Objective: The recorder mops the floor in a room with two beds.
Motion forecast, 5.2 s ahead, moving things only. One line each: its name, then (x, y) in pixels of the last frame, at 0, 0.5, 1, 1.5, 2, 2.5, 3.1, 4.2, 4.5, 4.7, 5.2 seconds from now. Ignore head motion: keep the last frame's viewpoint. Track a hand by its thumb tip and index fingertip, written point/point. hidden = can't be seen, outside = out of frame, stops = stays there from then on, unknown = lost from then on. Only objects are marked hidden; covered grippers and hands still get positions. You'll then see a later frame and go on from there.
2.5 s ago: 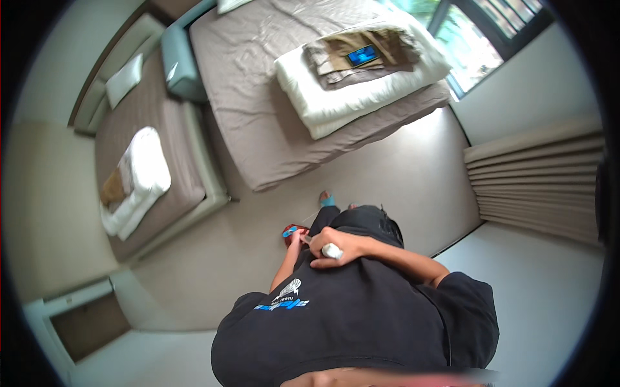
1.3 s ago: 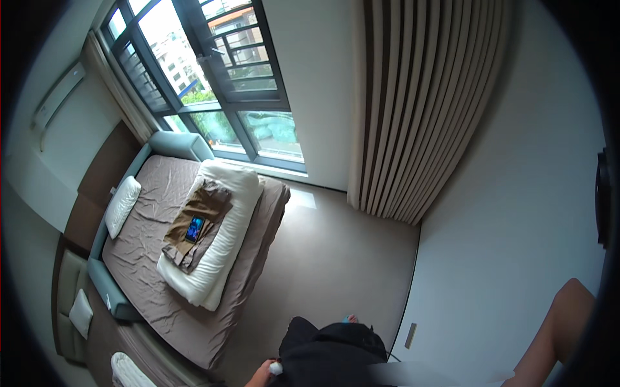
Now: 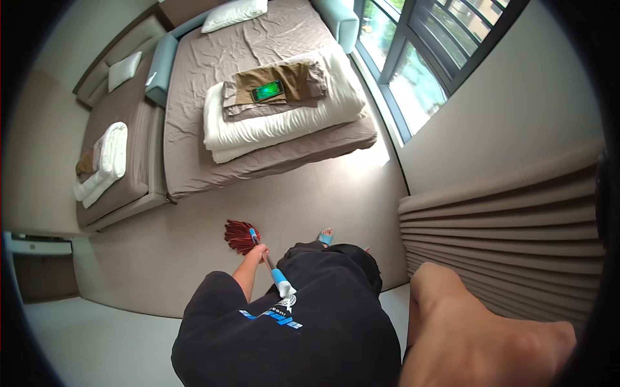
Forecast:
red string mop with blue and silver handle: (266, 258) (282, 266) (307, 263) (337, 290) (333, 323) (311, 346) (279, 316) (194, 221) (200, 231) (212, 253) (240, 320)
left hand: (266, 243)/(264, 244) (283, 254)/(282, 255) (318, 302)/(316, 306) (313, 264)/(313, 270) (325, 296)/(323, 299) (305, 310)/(305, 308) (277, 288)/(272, 289) (219, 210)/(216, 215) (227, 224)/(223, 227) (236, 246)/(232, 248) (248, 305)/(247, 306)
right hand: (319, 293)/(345, 291) (495, 279)/(497, 291) (499, 309)/(475, 356) (403, 356)/(404, 348) (362, 354)/(376, 354) outside/(322, 385) (249, 349)/(261, 339) (167, 256)/(174, 261) (172, 238)/(180, 247) (193, 235)/(204, 248) (219, 314)/(229, 323)

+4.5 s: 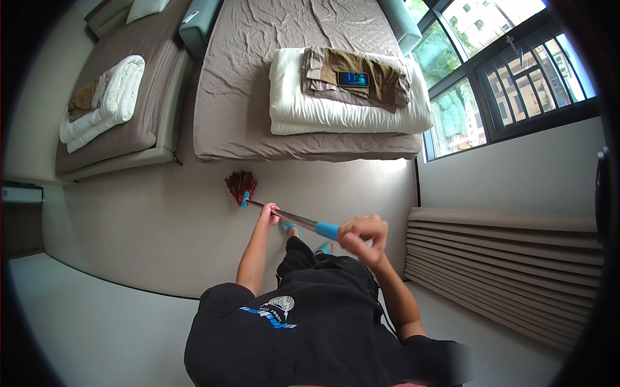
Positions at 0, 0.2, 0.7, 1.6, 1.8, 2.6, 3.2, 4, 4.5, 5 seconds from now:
red string mop with blue and silver handle: (279, 213) (286, 240) (295, 314) (371, 246) (406, 238) (460, 252) (443, 256) (393, 270) (303, 266) (264, 263)
left hand: (276, 203)/(272, 206) (280, 230)/(276, 231) (278, 293)/(277, 294) (352, 225)/(349, 233) (392, 238)/(395, 227) (464, 267)/(459, 261) (474, 266)/(467, 262) (425, 314)/(413, 312) (363, 330)/(352, 333) (299, 314)/(286, 319)
right hand: (345, 235)/(354, 247) (359, 233)/(366, 248) (332, 316)/(338, 323) (447, 315)/(439, 322) (460, 319)/(451, 328) (443, 280)/(438, 278) (416, 261)/(413, 264) (381, 240)/(381, 242) (287, 246)/(292, 245) (253, 249)/(256, 249)

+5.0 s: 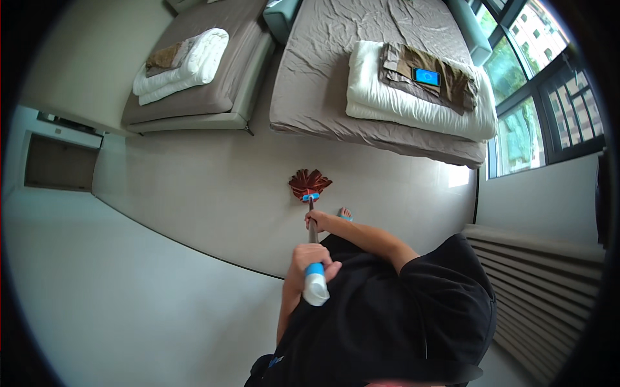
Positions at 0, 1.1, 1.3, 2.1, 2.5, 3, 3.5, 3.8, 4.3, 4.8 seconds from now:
red string mop with blue and silver handle: (313, 224) (395, 278) (413, 277) (421, 269) (376, 281) (366, 275) (380, 287) (356, 275) (302, 211) (335, 206)
left hand: (339, 265)/(324, 267) (382, 306)/(376, 304) (406, 308)/(399, 307) (439, 318)/(431, 323) (421, 334)/(413, 340) (342, 316)/(336, 318) (366, 326)/(358, 322) (337, 302)/(330, 300) (300, 248)/(292, 249) (342, 265)/(335, 257)
right hand: (302, 219)/(306, 219) (395, 258)/(397, 260) (409, 257)/(410, 258) (401, 253)/(403, 254) (354, 265)/(357, 264) (360, 256)/(362, 258) (385, 267)/(386, 269) (364, 263)/(364, 264) (310, 197)/(314, 198) (333, 194)/(337, 197)

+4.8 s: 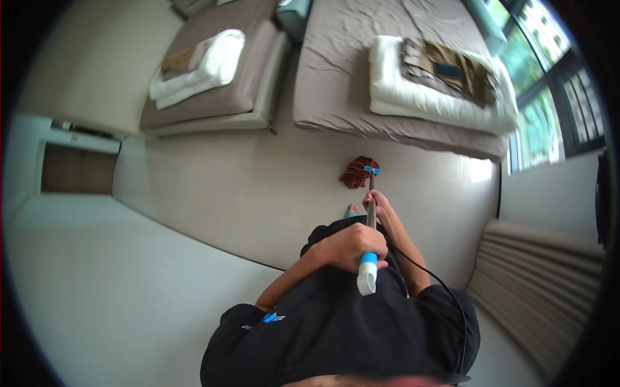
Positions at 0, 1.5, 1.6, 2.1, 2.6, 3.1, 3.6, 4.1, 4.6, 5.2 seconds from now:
red string mop with blue and silver handle: (372, 205) (483, 283) (481, 284) (475, 299) (485, 289) (488, 296) (451, 318) (469, 297) (522, 290) (489, 277)
left hand: (383, 266)/(377, 259) (498, 338)/(491, 341) (498, 339)/(491, 342) (518, 349)/(515, 346) (486, 350)/(478, 352) (492, 359)/(484, 363) (503, 365)/(494, 372) (469, 364)/(462, 366) (535, 316)/(533, 307) (474, 251)/(470, 254)
right hand: (367, 192)/(371, 195) (462, 260)/(467, 261) (460, 262)/(464, 263) (446, 269)/(452, 268) (472, 252)/(476, 256) (471, 262)/(475, 265) (414, 292)/(421, 291) (443, 272)/(442, 275) (510, 289)/(511, 291) (513, 327)/(515, 328)

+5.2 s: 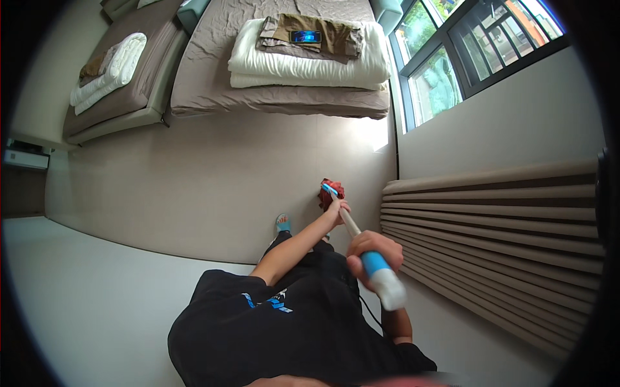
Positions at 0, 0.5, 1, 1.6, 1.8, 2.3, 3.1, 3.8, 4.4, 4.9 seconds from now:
red string mop with blue and silver handle: (344, 213) (268, 221) (234, 238) (337, 225) (356, 224) (309, 222) (254, 234) (360, 231) (295, 232) (270, 245)
left hand: (345, 198)/(340, 202) (273, 212)/(269, 216) (233, 230)/(228, 233) (346, 212)/(338, 212) (367, 211)/(360, 211) (317, 210)/(315, 213) (266, 226)/(262, 226) (361, 237)/(362, 232) (296, 237)/(292, 233) (271, 251)/(268, 248)
right hand: (347, 253)/(360, 256) (329, 233)/(333, 243) (305, 252)/(311, 259) (320, 311)/(334, 318) (327, 318)/(343, 325) (323, 290)/(339, 296) (344, 261)/(352, 270) (355, 325)/(366, 329) (383, 248)/(382, 257) (363, 239)/(365, 249)

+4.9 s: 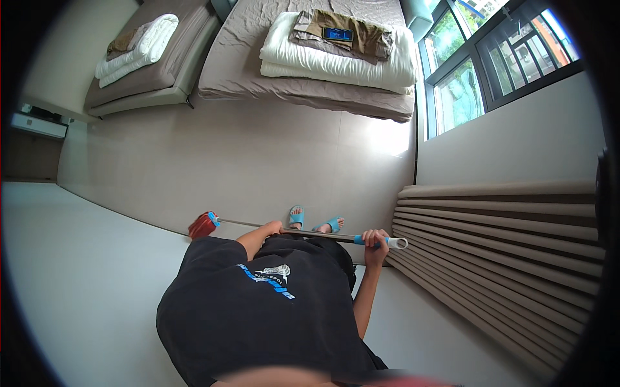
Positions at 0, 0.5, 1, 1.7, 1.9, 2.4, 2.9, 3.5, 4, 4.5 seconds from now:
red string mop with blue and silver handle: (284, 231) (351, 227) (392, 225) (332, 212) (298, 211) (281, 217) (333, 194) (293, 214) (252, 233) (259, 227)
left hand: (283, 239)/(280, 235) (345, 235)/(342, 229) (378, 228)/(382, 223) (328, 222)/(327, 217) (300, 220)/(297, 216) (284, 224)/(284, 221) (342, 193)/(341, 189) (303, 218)/(300, 215) (258, 235)/(255, 232) (263, 232)/(261, 231)
right hand: (378, 234)/(378, 244) (423, 279)/(419, 285) (415, 287)/(417, 295) (406, 228)/(406, 237) (359, 211)/(363, 219) (326, 216)/(332, 224) (326, 254)/(335, 263) (343, 224)/(347, 234) (262, 234)/(269, 240) (282, 219)/(288, 226)

